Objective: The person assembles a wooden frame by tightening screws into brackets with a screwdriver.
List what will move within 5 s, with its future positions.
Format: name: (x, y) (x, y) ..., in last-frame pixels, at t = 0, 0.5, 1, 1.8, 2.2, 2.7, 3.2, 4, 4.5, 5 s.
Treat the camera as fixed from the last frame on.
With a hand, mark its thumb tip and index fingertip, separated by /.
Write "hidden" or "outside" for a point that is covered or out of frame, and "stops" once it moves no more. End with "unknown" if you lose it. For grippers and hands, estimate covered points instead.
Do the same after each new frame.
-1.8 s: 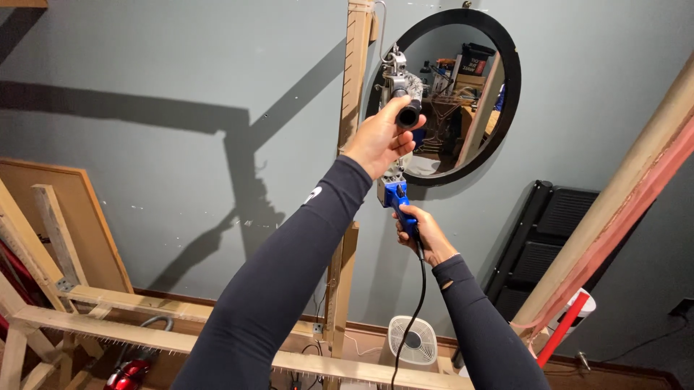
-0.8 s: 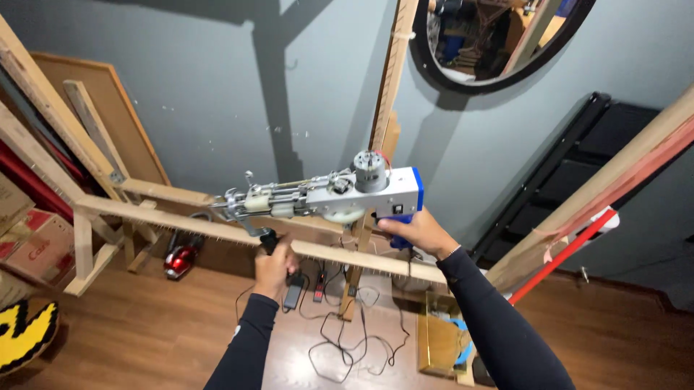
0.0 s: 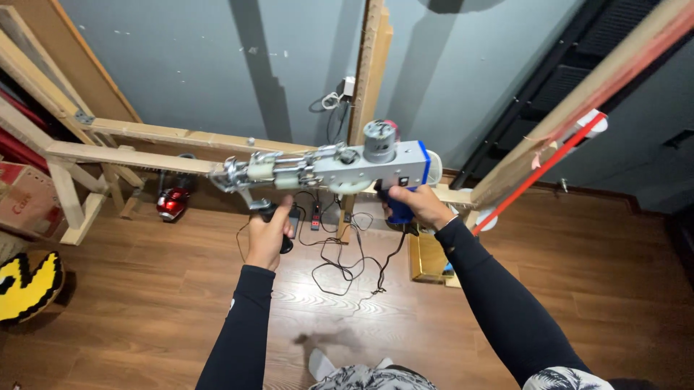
silver tufting gun with blue handle: (336, 171) (430, 203) (427, 252) (427, 255) (429, 252) (431, 236) (427, 212) (423, 211) (419, 216) (390, 210)
left hand: (288, 200)/(283, 219) (406, 234)/(396, 247) (433, 277)/(429, 282) (420, 272)/(412, 274) (422, 263)/(415, 265) (427, 243)/(421, 244) (428, 219)/(421, 223) (429, 220)/(426, 223) (415, 222)/(404, 220) (347, 236)/(340, 235)
right hand: (393, 190)/(387, 190) (444, 251)/(447, 248) (416, 320)/(425, 309) (419, 312)/(427, 310) (420, 295)/(431, 296) (425, 269)/(434, 270) (423, 242)/(430, 243) (415, 241)/(424, 237) (415, 241)/(425, 234) (386, 255)/(392, 254)

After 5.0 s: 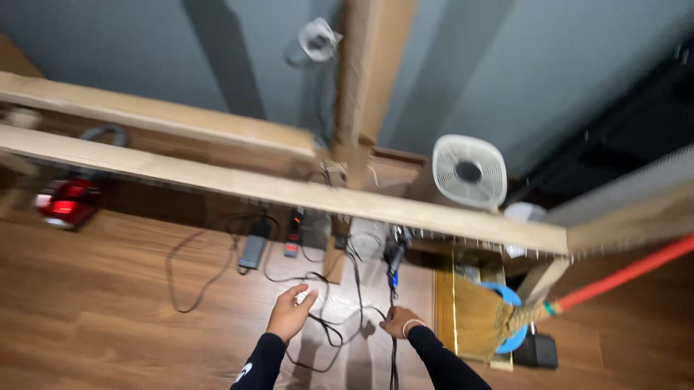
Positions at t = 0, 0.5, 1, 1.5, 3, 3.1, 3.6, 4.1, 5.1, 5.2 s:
left hand: (315, 294)/(308, 287) (49, 231)/(86, 241) outside unknown
right hand: (380, 325)/(390, 323) (213, 216)/(214, 221) outside outside outside outside outside outside outside outside

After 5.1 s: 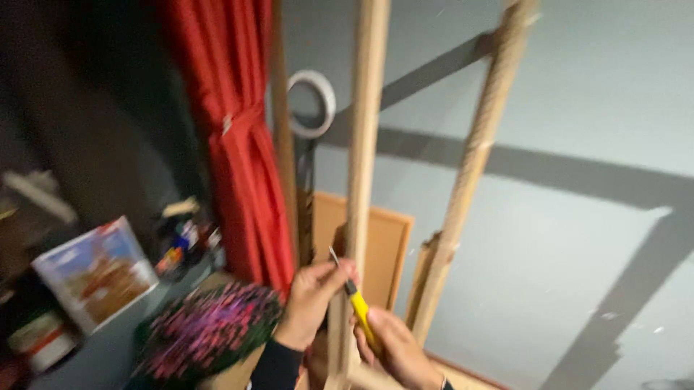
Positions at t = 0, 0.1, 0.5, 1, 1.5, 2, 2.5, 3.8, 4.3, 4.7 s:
yellow-handled screwdriver: (357, 300) (397, 295) (491, 277) (601, 190) (570, 133) (595, 104) (612, 102) (632, 96) (632, 104) (630, 102)
left hand: (342, 266)/(354, 267) (390, 268)/(396, 273) (495, 247)/(491, 249) (560, 136)/(552, 139) (613, 15)/(557, 21) outside/(647, 11) outside/(668, 13) outside/(684, 17) outside/(685, 24) outside/(640, 21)
right hand: (374, 312)/(353, 324) (408, 312)/(391, 316) (501, 280)/(483, 278) (616, 193)/(581, 190) (579, 138)/(556, 131) (607, 110)/(582, 101) (622, 106)/(600, 101) (638, 102)/(618, 109) (637, 104)/(623, 94) (640, 104)/(612, 108)

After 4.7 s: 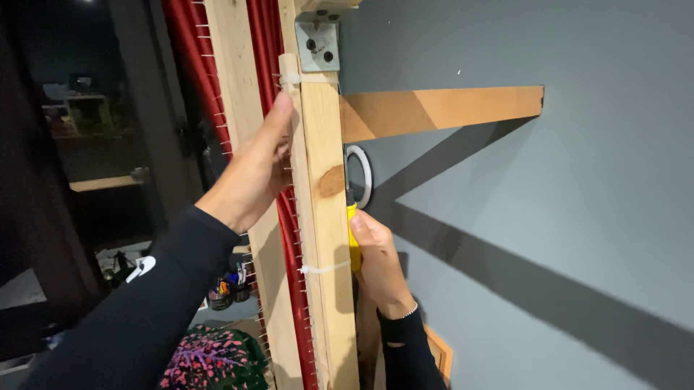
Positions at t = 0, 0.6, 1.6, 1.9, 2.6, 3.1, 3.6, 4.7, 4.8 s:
yellow-handled screwdriver: (352, 213) (349, 210) (353, 208) (348, 220) (343, 222) (346, 209) (348, 243) (355, 241) (356, 243)
left hand: (285, 110)/(318, 126) (294, 140)/(329, 159) (326, 172)/(335, 176) (308, 236)/(301, 225) (351, 255)/(357, 250) (363, 248)/(377, 252) (369, 215)/(363, 206) (363, 215)/(359, 212) (363, 223)/(359, 215)
right hand: (357, 217)/(327, 216) (348, 208)/(330, 210) (348, 211)/(332, 210) (348, 204)/(332, 211) (342, 214)/(334, 226) (348, 217)/(343, 233) (355, 229)/(344, 206) (353, 256)/(341, 250) (349, 257)/(337, 242)

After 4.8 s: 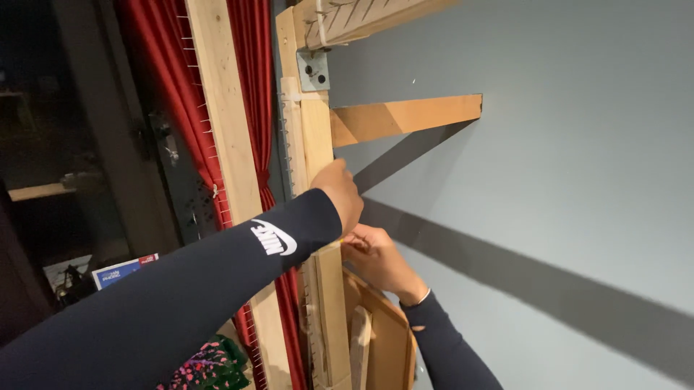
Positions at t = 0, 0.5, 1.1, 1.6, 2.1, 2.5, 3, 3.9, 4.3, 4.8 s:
yellow-handled screwdriver: (340, 240) (344, 251) (342, 249) (342, 253) (342, 257) hidden hidden hidden hidden hidden
left hand: (345, 219)/(341, 211) (347, 217)/(341, 212) (343, 209)/(332, 212) (347, 219)/(338, 218) (345, 222)/(336, 219) (348, 224)/(340, 218) (347, 219)/(339, 214) (350, 214)/(342, 215) (364, 219)/(340, 205) (359, 212)/(339, 204)
right hand: (335, 254)/(323, 240) (347, 255)/(331, 251) (346, 255)/(337, 262) (338, 253)/(329, 254) (350, 252)/(341, 263) (338, 255)/(333, 250) (335, 262)/(324, 256) (337, 260)/(328, 261) (332, 261)/(327, 261) (331, 260)/(328, 259)

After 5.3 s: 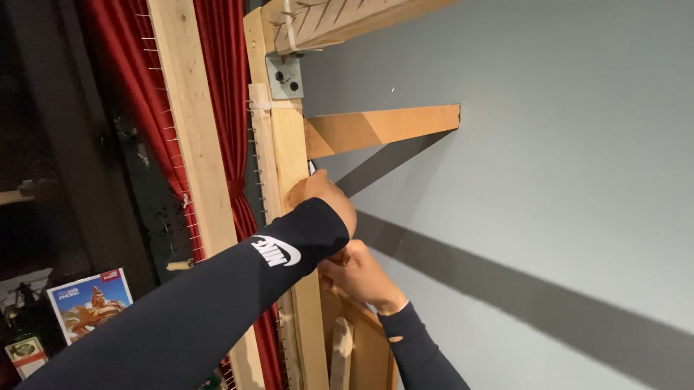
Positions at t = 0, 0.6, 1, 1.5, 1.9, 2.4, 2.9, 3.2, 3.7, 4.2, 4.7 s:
left hand: (345, 219)/(323, 207) (343, 224)/(331, 215) (343, 220)/(327, 216) (347, 225)/(330, 211) (347, 231)/(322, 207) (356, 221)/(337, 214) (353, 220)/(346, 217) (350, 220)/(346, 219) (351, 218)/(348, 217) (349, 220)/(347, 219) (342, 225)/(339, 224)
right hand: (315, 268)/(316, 276) (321, 269)/(314, 262) (316, 269)/(309, 270) (319, 269)/(314, 271) (332, 261)/(319, 261) (328, 261)/(320, 256) (329, 265)/(322, 246) (336, 266)/(326, 260) (328, 268)/(315, 266) (325, 274)/(317, 270) (326, 276)/(322, 257)

